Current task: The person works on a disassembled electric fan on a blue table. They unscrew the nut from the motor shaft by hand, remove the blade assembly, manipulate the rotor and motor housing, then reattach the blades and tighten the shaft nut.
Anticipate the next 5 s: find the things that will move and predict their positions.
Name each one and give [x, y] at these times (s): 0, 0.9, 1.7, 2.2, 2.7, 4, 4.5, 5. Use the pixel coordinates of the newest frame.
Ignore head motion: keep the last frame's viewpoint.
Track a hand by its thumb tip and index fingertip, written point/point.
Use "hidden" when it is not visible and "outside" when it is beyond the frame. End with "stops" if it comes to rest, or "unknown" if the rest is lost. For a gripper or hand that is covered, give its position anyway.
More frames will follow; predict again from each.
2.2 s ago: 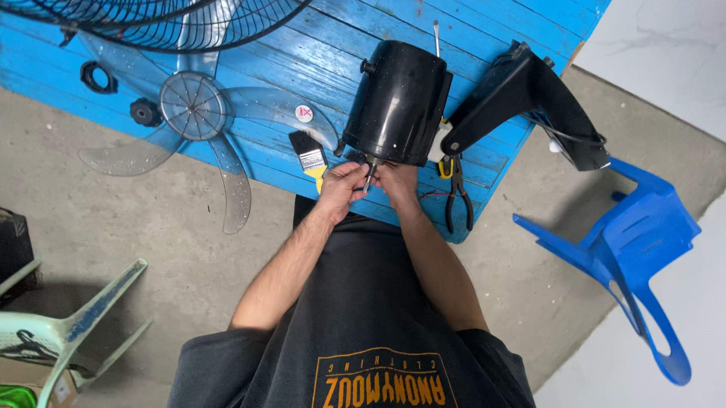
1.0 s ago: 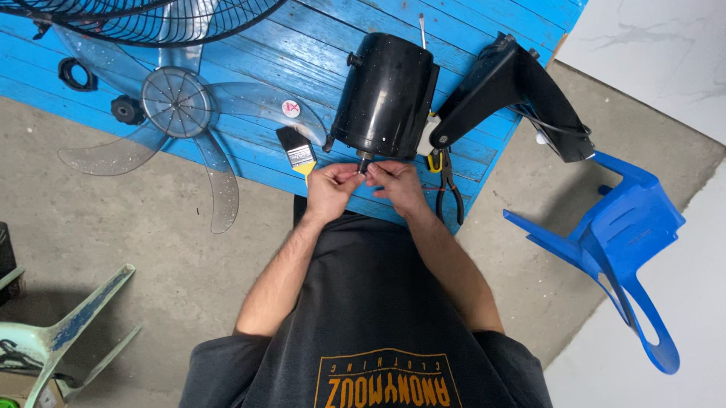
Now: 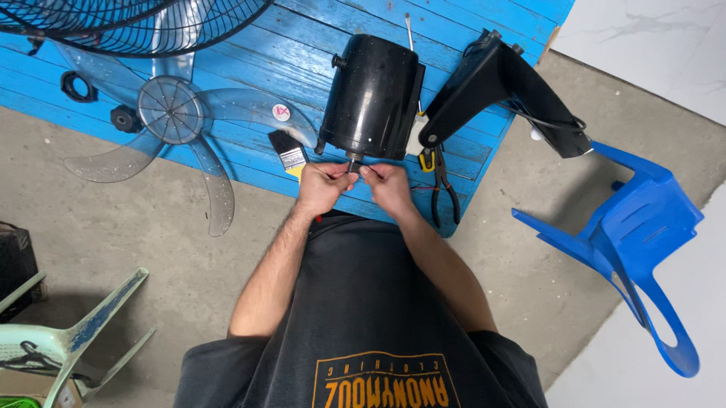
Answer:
small black shaft fitting: [354, 167] [356, 169] [352, 174] [349, 178] [352, 178] [356, 184] [356, 184] hidden
left hand: [363, 167]/[360, 159] [363, 164]/[362, 167] [358, 165]/[360, 169] [362, 174]/[362, 167] [358, 172]/[362, 167] [359, 188]/[341, 162] [363, 189]/[358, 167] [362, 176]/[361, 183]
right hand: [352, 157]/[351, 165] [368, 147]/[352, 149] [354, 163]/[351, 166] [351, 154]/[353, 151] [349, 155]/[348, 153] [351, 178]/[355, 174] [362, 164]/[347, 161] [338, 196]/[335, 200]

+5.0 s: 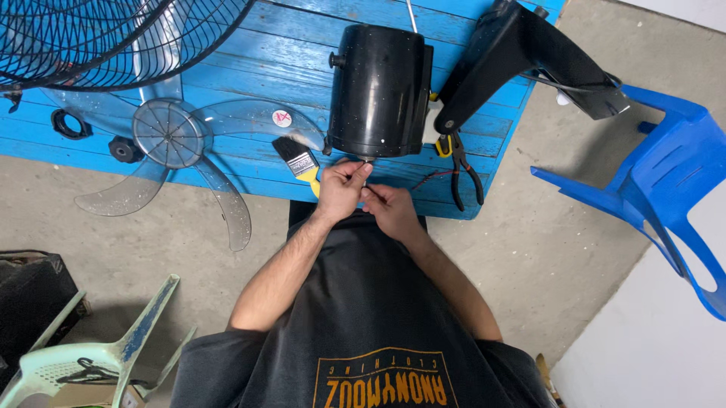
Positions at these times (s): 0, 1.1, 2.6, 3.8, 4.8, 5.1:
left hand: [375, 157]/[375, 165] [377, 172]/[368, 158] [371, 178]/[377, 185] [379, 164]/[373, 155] [385, 170]/[366, 142] [384, 169]/[374, 150]
right hand: [354, 182]/[351, 186] [361, 109]/[369, 59] [357, 153]/[352, 157] [361, 151]/[367, 141] [364, 153]/[368, 145] [366, 161]/[370, 158]

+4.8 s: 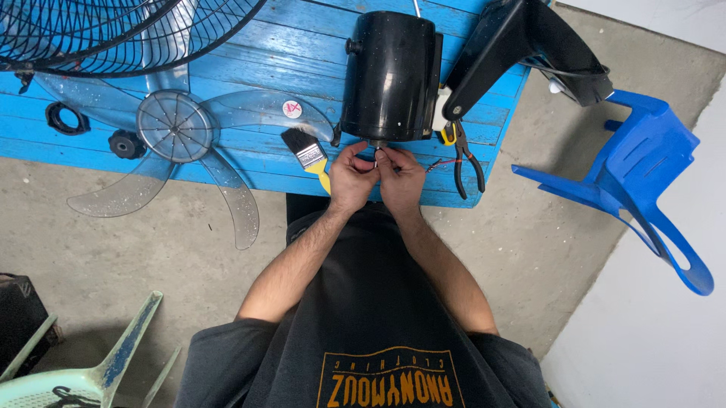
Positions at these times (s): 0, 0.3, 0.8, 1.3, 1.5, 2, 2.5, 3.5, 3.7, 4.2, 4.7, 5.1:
left hand: [390, 156]/[370, 131] [389, 155]/[378, 138] [393, 156]/[383, 148] [386, 147]/[379, 151] [390, 148]/[382, 150] [394, 154]/[381, 152] [385, 157]/[378, 143] [385, 146]/[385, 142] [387, 150]/[389, 144] [383, 162]/[378, 157] [386, 169]/[387, 167] [391, 163]/[394, 159]
right hand: [372, 137]/[375, 131] [375, 145]/[378, 142] [375, 149]/[393, 145] [371, 147]/[382, 151] [373, 148]/[385, 151] [383, 139]/[391, 147] [378, 129]/[377, 135] [378, 145]/[386, 150] [373, 134]/[374, 139] [377, 163]/[385, 151] [368, 149]/[359, 151] [371, 147]/[370, 158]

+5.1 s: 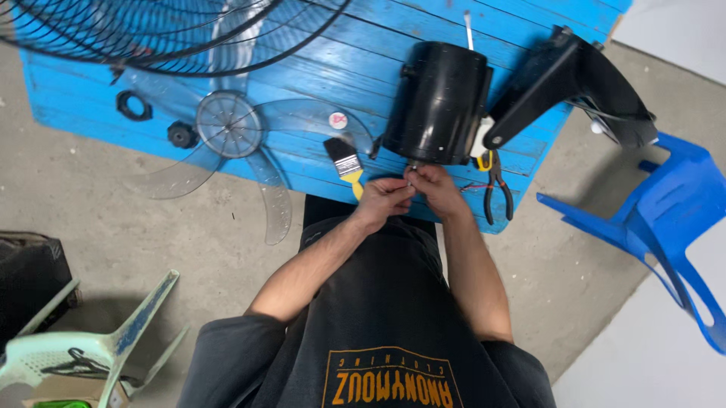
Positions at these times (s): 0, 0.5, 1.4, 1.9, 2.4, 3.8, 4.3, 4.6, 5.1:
black fan motor housing with stand: [438, 103] [438, 103] [438, 103] [438, 103] [438, 103] [428, 75] [422, 87] [421, 97] [383, 126]
translucent five-blade fan propeller: [229, 124] [229, 124] [255, 175] [276, 244] [312, 251] [362, 291] [362, 295] [360, 306] [363, 316]
left hand: [417, 182]/[420, 178] [280, 159]/[214, 161] [315, 209]/[290, 224] [323, 278]/[334, 267] [367, 291]/[368, 283] [324, 296]/[337, 259] [339, 309]/[314, 265] [353, 320]/[303, 281] [339, 348]/[308, 287]
right hand: [401, 165]/[398, 174] [447, 158]/[433, 152] [414, 207]/[407, 192] [406, 245]/[392, 210] [334, 302]/[314, 247] [448, 147]/[477, 37] [454, 150]/[455, 62] [462, 167]/[471, 97] [438, 201]/[470, 158]

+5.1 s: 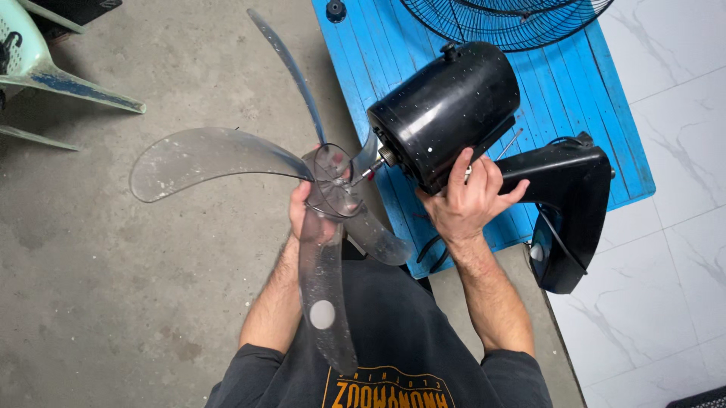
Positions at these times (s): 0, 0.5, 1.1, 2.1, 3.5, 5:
black fan motor housing with stand: [447, 113] [441, 110] [443, 114] [429, 128] [424, 134] [422, 144]
translucent five-blade fan propeller: [332, 184] [338, 189] [347, 191] [360, 200] [359, 205] [370, 214]
left hand: [303, 181]/[320, 149] [309, 187]/[333, 162] [322, 188]/[343, 168] [320, 210]/[355, 170] [315, 192]/[367, 175] [329, 187]/[389, 189]
right hand: [421, 183]/[468, 147] [415, 170]/[460, 145] [417, 168]/[463, 155] [448, 179]/[449, 175] [448, 184]/[433, 179] [473, 187]/[428, 186]

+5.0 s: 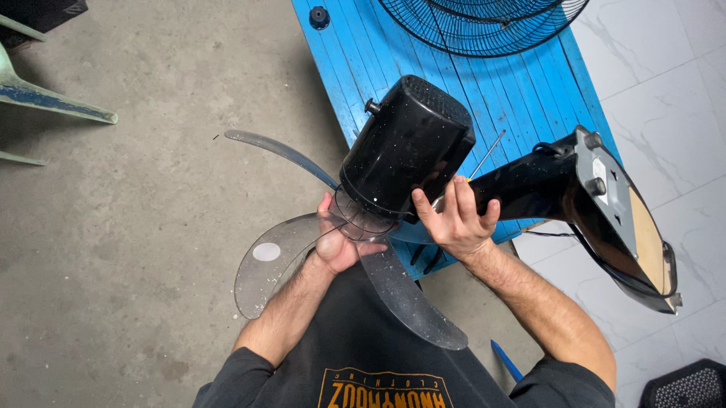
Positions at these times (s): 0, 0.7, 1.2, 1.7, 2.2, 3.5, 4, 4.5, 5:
black fan motor housing with stand: [408, 150] [425, 144] [485, 120] [492, 155] [507, 193] [426, 216] [428, 209] [421, 203] [416, 196]
translucent five-blade fan propeller: [362, 215] [358, 207] [313, 202] [300, 132] [361, 142] [380, 139] stops
left hand: [322, 192]/[378, 191] [344, 197]/[364, 194] [286, 193]/[317, 185] [323, 150]/[277, 92] [383, 159]/[347, 109] [419, 215]/[417, 203] [416, 208]/[434, 193] [414, 194]/[422, 188] [410, 184]/[419, 179]
right hand: [455, 187]/[416, 188] [430, 202]/[435, 172] [451, 182]/[503, 143] [461, 210]/[511, 178] [468, 240]/[519, 220] [415, 266]/[453, 225] [415, 256]/[438, 220] [412, 245]/[426, 219] [408, 240]/[420, 217]

